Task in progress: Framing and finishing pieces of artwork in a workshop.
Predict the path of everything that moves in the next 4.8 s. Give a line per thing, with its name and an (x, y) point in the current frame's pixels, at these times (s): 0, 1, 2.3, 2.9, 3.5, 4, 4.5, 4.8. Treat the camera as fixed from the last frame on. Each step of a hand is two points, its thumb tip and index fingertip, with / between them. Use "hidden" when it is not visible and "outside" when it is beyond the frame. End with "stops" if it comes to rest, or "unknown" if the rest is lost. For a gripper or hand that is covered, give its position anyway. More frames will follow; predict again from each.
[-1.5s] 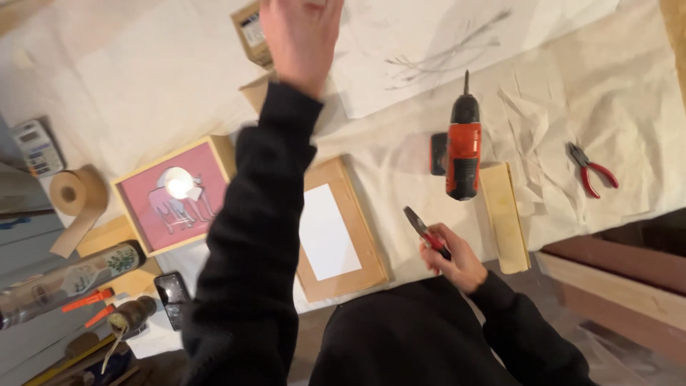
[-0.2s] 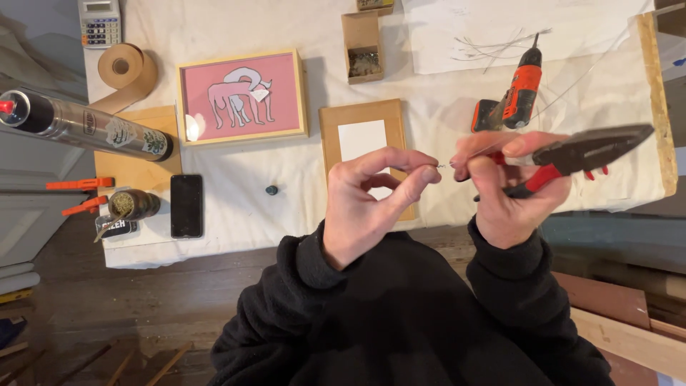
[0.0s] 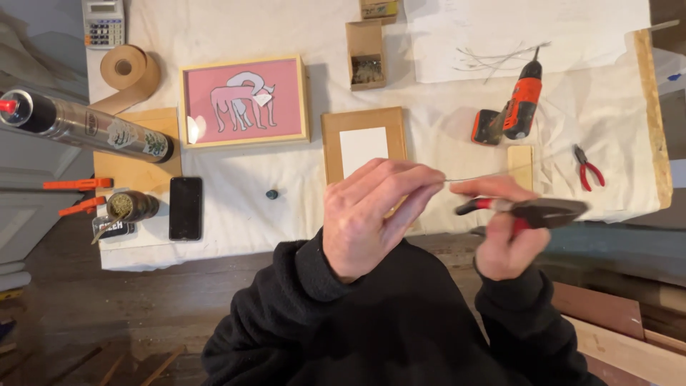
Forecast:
large red and black pliers: (525, 212) (477, 179) (485, 191) (483, 189) (491, 195) stops
thin hanging wire: (531, 164) (570, 187) (517, 204) (581, 193) (572, 208) (572, 207) (584, 211) (594, 213)
left hand: (429, 183)/(431, 171) (457, 201)/(456, 181) (472, 213)/(465, 199) (466, 210)/(464, 195) (474, 220)/(467, 210) (468, 216)/(464, 209) (467, 218)/(461, 219) (469, 219)/(467, 214)
right hand: (497, 198)/(477, 185) (451, 160)/(464, 141) (461, 138)/(473, 155) (450, 138)/(471, 147) (457, 141)/(481, 153) (449, 147)/(476, 151) (453, 145)/(481, 154) (455, 146)/(483, 154)

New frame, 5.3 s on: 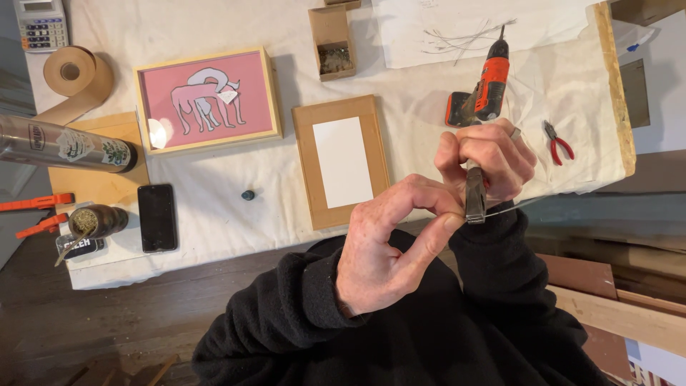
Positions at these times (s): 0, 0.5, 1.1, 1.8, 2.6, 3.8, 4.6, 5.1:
large red and black pliers: (475, 191) (479, 181) (503, 144) (515, 165) (441, 156) (432, 157) stops
thin hanging wire: (541, 197) (500, 192) (459, 82) (427, 145) (502, 143) (545, 171) (533, 156) (537, 150)
left hand: (455, 221)/(448, 219) (436, 206)/(446, 201) (411, 176)/(404, 164) (339, 121)/(345, 103) (386, 155)/(377, 144) (412, 171)/(405, 162) (409, 168)/(401, 159) (408, 165)/(399, 159)
right hand: (445, 128)/(464, 151) (431, 144)/(460, 145) (438, 148)/(438, 145) (474, 192)/(474, 178) (422, 157)/(414, 158) (397, 137)/(408, 119) (400, 132)/(407, 116) (394, 138)/(405, 116)

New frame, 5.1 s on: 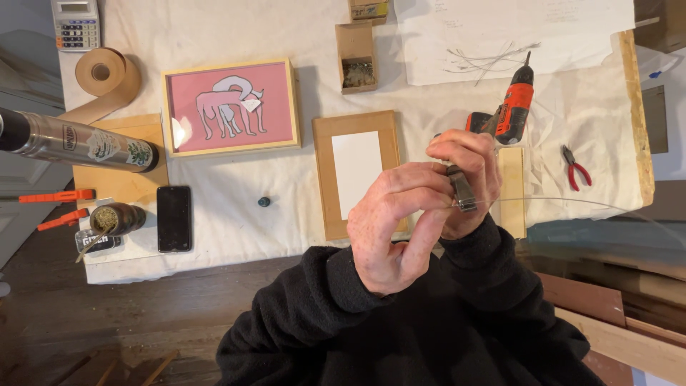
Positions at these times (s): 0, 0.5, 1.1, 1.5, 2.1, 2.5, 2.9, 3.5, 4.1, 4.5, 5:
thin hanging wire: (579, 200) (589, 235) (583, 215) (578, 212) (578, 210) (578, 220) (576, 217) (568, 225) (565, 168) (555, 147) (566, 158)
left hand: (443, 200)/(437, 195) (449, 212)/(447, 203) (450, 205)/(444, 199) (446, 200)/(442, 196) (445, 205)/(443, 199) (444, 206)/(441, 199) (444, 211)/(441, 205) (438, 206)/(435, 205) (441, 197)/(440, 199) (443, 192)/(439, 178) (452, 194)/(442, 182)
right hand: (426, 167)/(438, 147) (437, 152)/(447, 153) (435, 157)/(449, 158) (433, 156)/(444, 155) (434, 148)/(448, 151) (436, 144)/(446, 145) (443, 139)/(452, 157) (430, 140)/(448, 146) (436, 140)/(451, 156) (437, 140)/(451, 160) (428, 153)/(443, 154)

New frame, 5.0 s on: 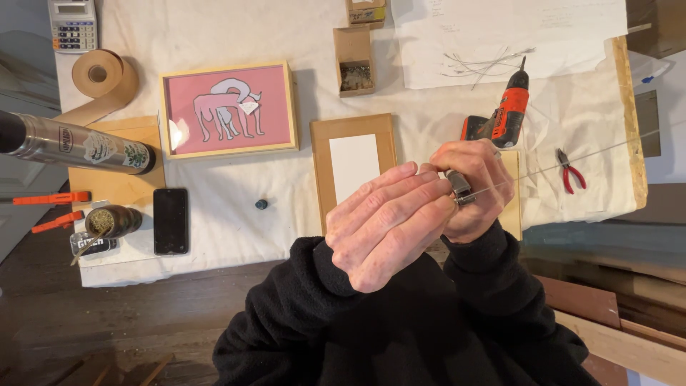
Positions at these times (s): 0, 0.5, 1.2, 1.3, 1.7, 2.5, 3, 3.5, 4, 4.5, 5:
large red and black pliers: (459, 187) (460, 194) (446, 183) (450, 187) (439, 167) (428, 173) stops
thin hanging wire: (560, 165) (555, 155) (422, 134) (381, 158) (366, 212) (365, 192) (361, 194) (363, 191) (367, 192) (365, 194) (364, 198)
left hand: (449, 200)/(439, 188) (438, 213)/(441, 194) (373, 157)/(370, 152) (350, 170)/(349, 169) (333, 203)/(333, 204) (324, 219)/(324, 215) (326, 212)/(323, 210) (331, 215)/(328, 213) (335, 216)/(332, 214) (332, 220)/(330, 219) (331, 222)/(329, 221)
right hand: (425, 158)/(440, 160) (426, 165)/(435, 172) (438, 191)/(448, 191) (445, 190)/(455, 188) (433, 173)/(444, 162) (352, 86)/(351, 82) (345, 87)/(345, 81) (340, 89)/(344, 81) (346, 85)/(346, 87) (352, 81)/(347, 83) (354, 72)/(356, 80)

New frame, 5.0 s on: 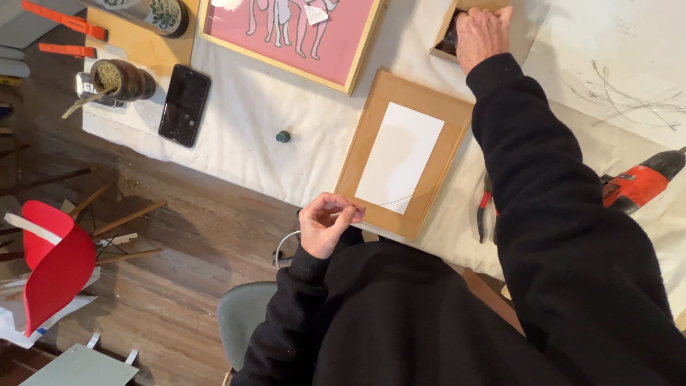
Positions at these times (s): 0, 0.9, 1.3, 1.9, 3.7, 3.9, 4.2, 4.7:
thin hanging wire: (401, 199) (388, 202) (373, 220) (369, 228) (388, 194) (388, 192) (388, 197) (382, 189)
orange and black cordless drill: (638, 186) (638, 186) (638, 186) (638, 186) (638, 186) (638, 186) (638, 186) (447, 255)
small screw: hidden hidden (382, 197) (356, 218) (341, 190) stops
left hand: (351, 207)/(350, 204) (338, 204)/(336, 201) (361, 200)/(363, 192) (360, 225)/(365, 211) (331, 192)/(337, 186) stops
right hand: (474, 24)/(470, 34) (414, 138)/(417, 136) (392, 195)/(403, 181) (362, 224)/(373, 215) (531, 244)/(547, 247) (552, 230)/(542, 218) unknown

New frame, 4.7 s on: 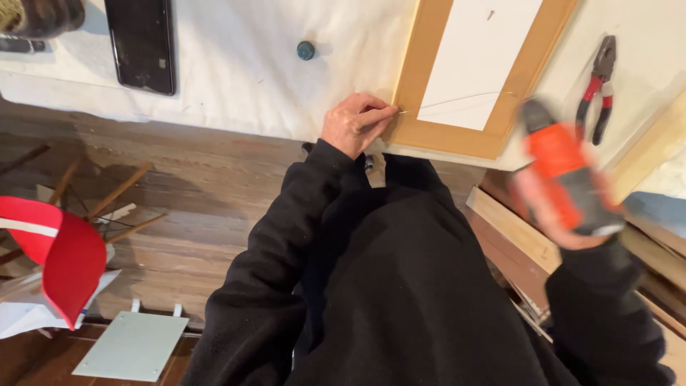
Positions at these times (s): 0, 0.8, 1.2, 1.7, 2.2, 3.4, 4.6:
thin hanging wire: (459, 99) (449, 97) (444, 109) (441, 99) (431, 99) stops
orange and black cordless drill: (565, 172) (417, 163) (413, 161) (417, 148) (429, 145) (429, 145) (421, 145)
right hand: (544, 167)/(556, 140) (423, 187)/(426, 157) (419, 185)/(423, 156) (418, 174)/(425, 146) (434, 176)/(439, 158) (433, 174)/(438, 155) (425, 173)/(426, 146)

